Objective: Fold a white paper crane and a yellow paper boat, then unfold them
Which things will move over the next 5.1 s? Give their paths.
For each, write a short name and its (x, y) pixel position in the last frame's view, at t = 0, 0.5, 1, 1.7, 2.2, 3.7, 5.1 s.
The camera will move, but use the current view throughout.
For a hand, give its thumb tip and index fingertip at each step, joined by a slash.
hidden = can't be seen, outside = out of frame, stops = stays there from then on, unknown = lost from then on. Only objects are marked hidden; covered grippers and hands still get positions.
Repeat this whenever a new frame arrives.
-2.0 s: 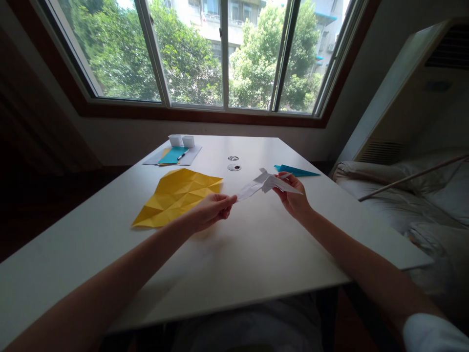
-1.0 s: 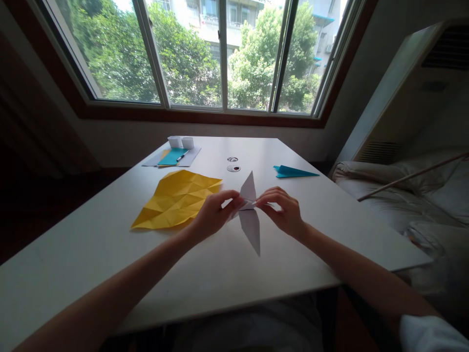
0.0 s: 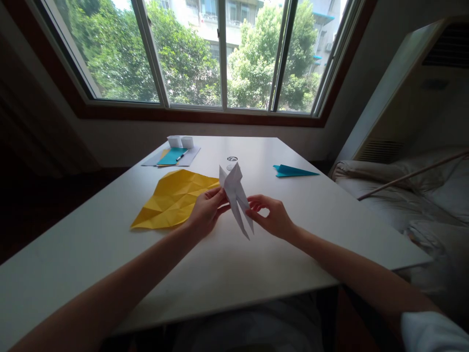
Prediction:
white paper crane: (235, 194) (246, 206) (248, 212) (244, 207) (238, 201) (239, 199) (245, 198)
left hand: (230, 186)/(233, 189) (243, 201)/(244, 195) (245, 204)/(244, 195) (248, 204)/(247, 195) (242, 199)/(239, 195) (240, 196)/(235, 191) (241, 212)/(250, 210)
right hand: (247, 213)/(244, 202) (255, 198)/(251, 192) (254, 199)/(252, 201) (253, 201)/(254, 197) (249, 213)/(245, 203) (253, 201)/(251, 200) (258, 203)/(257, 205)

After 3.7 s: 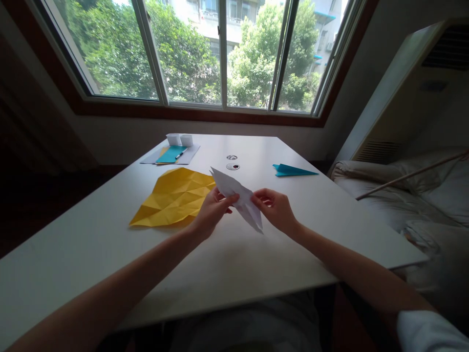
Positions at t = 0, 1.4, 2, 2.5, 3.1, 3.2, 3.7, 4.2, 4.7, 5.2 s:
white paper crane: (239, 198) (245, 197) (249, 199) (249, 198) (241, 196) (240, 199) (243, 195) (243, 193) (243, 196) (245, 198)
left hand: (240, 195)/(235, 190) (240, 211)/(249, 208) (240, 211)/(241, 213) (244, 209)/(243, 206) (239, 202)/(238, 205) (238, 203)/(237, 205) (241, 206)/(238, 211) (239, 203)/(235, 209) (243, 204)/(240, 208) (244, 207)/(242, 209)
right hand: (253, 199)/(251, 198) (258, 201)/(256, 203) (259, 194)/(259, 196) (262, 196)/(260, 196) (250, 213)/(247, 204) (253, 206)/(249, 196) (254, 201)/(249, 191) (256, 199)/(259, 198) (263, 200)/(255, 195) (262, 200)/(254, 191)

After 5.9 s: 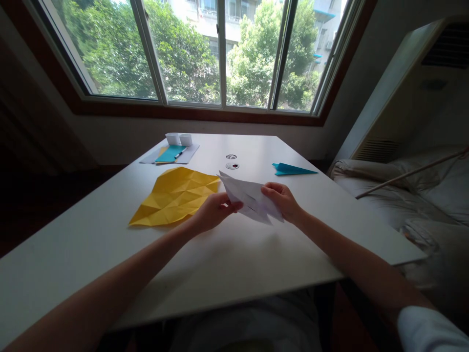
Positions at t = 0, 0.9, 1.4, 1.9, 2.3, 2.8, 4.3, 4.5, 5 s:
left hand: (242, 205)/(239, 210) (242, 200)/(243, 198) (244, 204)/(244, 203) (234, 197)/(233, 178) (237, 206)/(244, 205) (233, 208)/(235, 210) (237, 202)/(240, 202) stops
right hand: (263, 189)/(262, 194) (258, 201)/(250, 191) (262, 193)/(257, 191) (264, 188)/(262, 187) (262, 191)/(260, 190) (262, 191)/(261, 190) (263, 191)/(260, 190) (266, 188)/(263, 187) (264, 191)/(260, 189)

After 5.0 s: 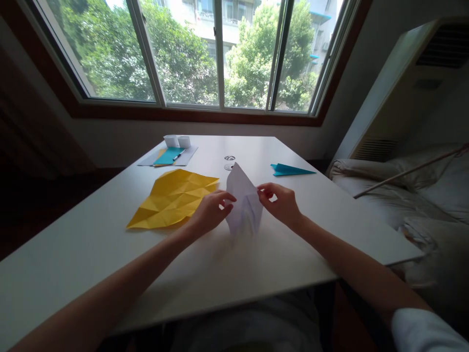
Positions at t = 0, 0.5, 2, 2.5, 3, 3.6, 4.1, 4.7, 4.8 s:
white paper crane: (243, 202) (238, 202) (228, 196) (246, 183) (242, 191) (244, 190) (241, 186) (236, 189) (236, 189)
left hand: (233, 205)/(236, 202) (230, 198)/(231, 200) (225, 204)/(224, 195) (217, 185)/(216, 188) (250, 209)/(240, 198) (241, 197)/(238, 197) (242, 199)/(238, 198) (232, 199)/(229, 197) (231, 199)/(227, 198)
right hand: (261, 193)/(257, 191) (259, 198)/(254, 196) (258, 195)/(252, 193) (266, 185)/(263, 183) (258, 196)/(253, 190) (259, 191)/(256, 185) (257, 196)/(254, 187) (259, 195)/(259, 196) (260, 194)/(261, 196)

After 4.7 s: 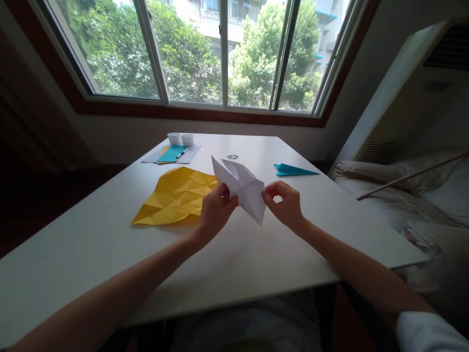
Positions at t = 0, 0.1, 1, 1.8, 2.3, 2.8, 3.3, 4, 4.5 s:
white paper crane: (242, 188) (242, 188) (254, 196) (258, 190) (257, 208) (254, 227) (254, 224) (256, 202) (201, 176)
left hand: (238, 198)/(234, 195) (237, 197)/(233, 196) (242, 202)/(249, 195) (245, 210)/(245, 216) (250, 227)/(254, 229) (246, 254)/(254, 213) (230, 247)/(234, 222) (233, 206)/(240, 197) (174, 181)/(181, 173)
right hand: (266, 194)/(265, 195) (266, 193)/(267, 195) (266, 188)/(259, 182) (276, 182)/(274, 183) (276, 197)/(277, 174) (262, 227)/(251, 204) (281, 231)/(273, 199) (275, 212)/(271, 191) (236, 180)/(233, 174)

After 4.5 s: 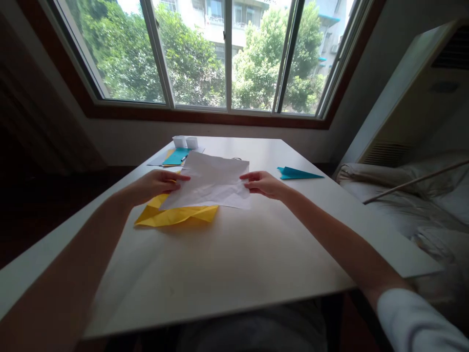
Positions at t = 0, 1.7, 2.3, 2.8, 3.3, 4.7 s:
white paper crane: (210, 183) (170, 196) (168, 195) (163, 196) stops
blue paper airplane: (298, 174) (295, 174) (263, 171) (270, 184) (267, 178) (257, 178)
creased yellow paper sheet: (176, 213) (179, 219) (173, 216) (167, 219) stops
left hand: (183, 187)/(189, 179) (176, 212)/(180, 193) (188, 188)/(182, 179) (260, 224)/(257, 220) (256, 217)/(251, 213) (254, 213)/(255, 204)
right hand: (244, 186)/(240, 179) (293, 173)/(296, 166) (267, 174)/(265, 173) (266, 192)/(265, 191) (259, 200)/(255, 200) (258, 199)/(253, 196)

